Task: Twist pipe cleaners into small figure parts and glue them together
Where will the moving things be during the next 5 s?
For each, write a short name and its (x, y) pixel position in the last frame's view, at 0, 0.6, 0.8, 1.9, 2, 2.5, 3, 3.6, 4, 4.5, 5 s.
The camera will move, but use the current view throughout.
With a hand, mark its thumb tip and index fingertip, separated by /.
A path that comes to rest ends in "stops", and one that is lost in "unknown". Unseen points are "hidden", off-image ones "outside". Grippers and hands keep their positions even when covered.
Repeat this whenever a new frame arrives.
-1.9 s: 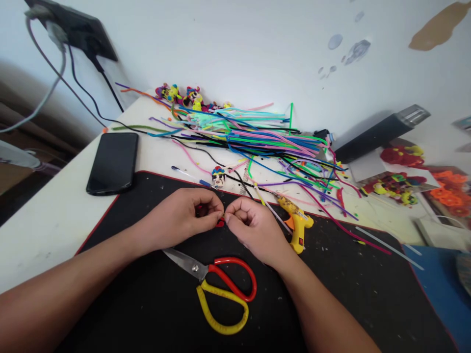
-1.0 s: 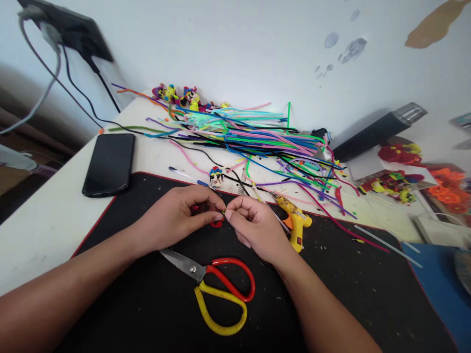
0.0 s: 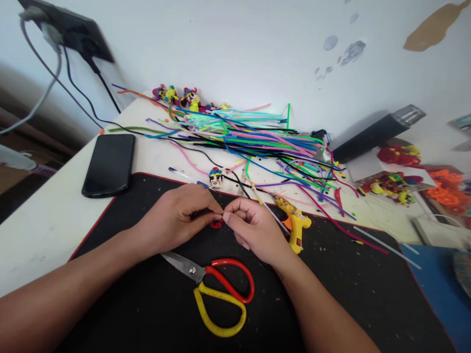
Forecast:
left hand: (220, 213)/(221, 219) (220, 211)/(222, 214) (216, 202)/(221, 196) (211, 196)/(217, 197) (210, 194)/(216, 195) (209, 192)/(215, 193) (213, 196)/(206, 200) (214, 194)/(211, 197) (212, 190)/(209, 194) (207, 184)/(200, 189) (207, 184)/(200, 188)
right hand: (221, 216)/(226, 219) (223, 213)/(225, 217) (229, 213)/(228, 214) (229, 208)/(232, 214) (232, 206)/(235, 212) (234, 204)/(236, 210) (235, 204)/(235, 211) (237, 202)/(238, 207) (235, 206)/(235, 211) (230, 211)/(229, 214) (224, 216)/(223, 217)

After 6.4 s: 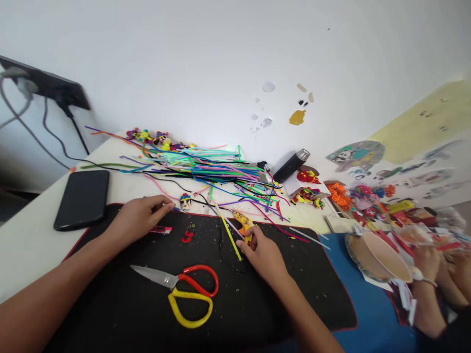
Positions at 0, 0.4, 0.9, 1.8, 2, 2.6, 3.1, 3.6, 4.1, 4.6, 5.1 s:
yellow hot glue gun: (246, 226) (248, 227) (246, 226) (217, 220) (210, 215) (209, 211) (213, 217) (214, 220) (227, 210) (223, 223) (225, 245)
left hand: (176, 205)/(173, 210) (176, 205)/(174, 210) (178, 208)/(176, 213) (210, 238)/(211, 248) (206, 234)/(206, 247) (200, 234)/(202, 238) (203, 241)/(202, 251) (207, 241)/(198, 258) (184, 216)/(187, 224) (186, 235)/(191, 236) (185, 237)/(192, 235)
right hand: (241, 241)/(247, 239) (247, 235)/(252, 239) (243, 236)/(251, 241) (214, 235)/(226, 243) (203, 229)/(215, 238) (212, 228)/(207, 235) (204, 226)/(204, 239) (202, 226)/(192, 230) (218, 212)/(209, 216) (216, 225)/(206, 239) (218, 247)/(210, 265)

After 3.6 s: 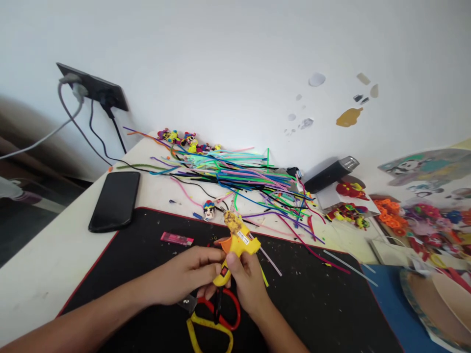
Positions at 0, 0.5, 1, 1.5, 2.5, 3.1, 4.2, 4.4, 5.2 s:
yellow hot glue gun: (240, 240) (254, 229) (249, 243) (249, 267) (242, 267) stops
left hand: (232, 271)/(220, 286) (208, 232)/(209, 240) (208, 254)/(213, 254) stops
right hand: (228, 252)/(215, 247) (246, 235)/(234, 233) (242, 249)/(229, 259) (242, 271)/(230, 287) (232, 271)/(233, 294) (231, 270)/(234, 293) (232, 275)/(242, 302) (231, 274)/(240, 299) (232, 274)/(239, 299)

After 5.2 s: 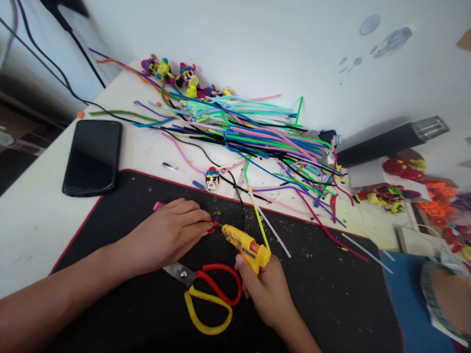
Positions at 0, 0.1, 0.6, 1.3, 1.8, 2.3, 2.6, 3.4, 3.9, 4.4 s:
yellow hot glue gun: (247, 247) (247, 247) (246, 249) (255, 247) (267, 227) (266, 233) (263, 232) (258, 233) stops
left hand: (207, 230)/(214, 228) (207, 230)/(214, 228) (207, 230)/(215, 229) (207, 229)/(215, 230) (204, 216)/(208, 217) (215, 209)/(215, 211) (216, 209)/(215, 214) (218, 219)/(215, 224) (219, 221)/(215, 225) (220, 221)/(217, 221)
right hand: (235, 256)/(240, 280) (235, 257)/(242, 282) (236, 258)/(244, 284) (242, 253)/(233, 263) (256, 233)/(243, 237) (255, 238)/(240, 240) (252, 239)/(238, 241) (247, 242)/(236, 240) stops

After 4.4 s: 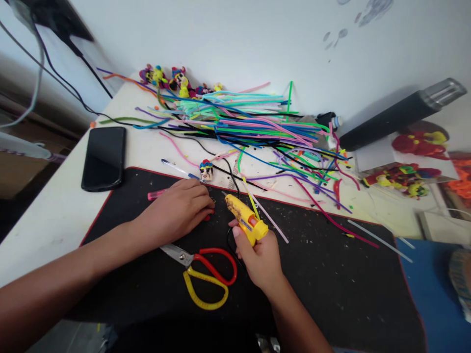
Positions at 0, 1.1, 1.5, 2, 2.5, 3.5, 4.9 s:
left hand: (212, 208)/(211, 210) (205, 209)/(208, 210) (203, 217)/(212, 216) (203, 216)/(215, 216) (200, 215)/(210, 213) (203, 216)/(215, 214) (205, 209)/(208, 208)

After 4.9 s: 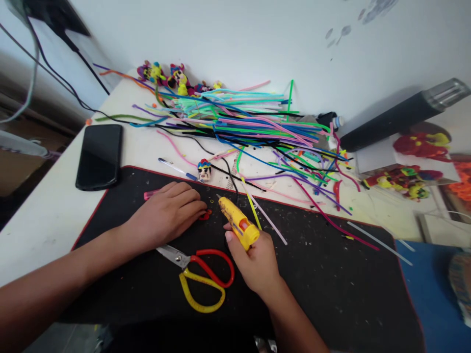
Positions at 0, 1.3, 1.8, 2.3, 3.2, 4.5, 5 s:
yellow hot glue gun: (239, 223) (237, 223) (237, 223) (236, 224) (242, 224) (243, 226) (243, 236)
small red pipe cleaner curl: (208, 213) (208, 213) (209, 213) (207, 212) hidden (208, 195) (208, 195)
left hand: (202, 210)/(205, 209) (202, 214)/(212, 214) (205, 212)/(211, 211) (205, 210)/(206, 210) (209, 198)/(211, 199) (203, 232)/(205, 238) (198, 228)/(202, 232)
right hand: (228, 232)/(223, 229) (227, 233)/(222, 231) (226, 233)/(222, 230) (226, 234)/(222, 232) (231, 234)/(224, 230) (230, 237)/(223, 234) (229, 246)/(224, 247)

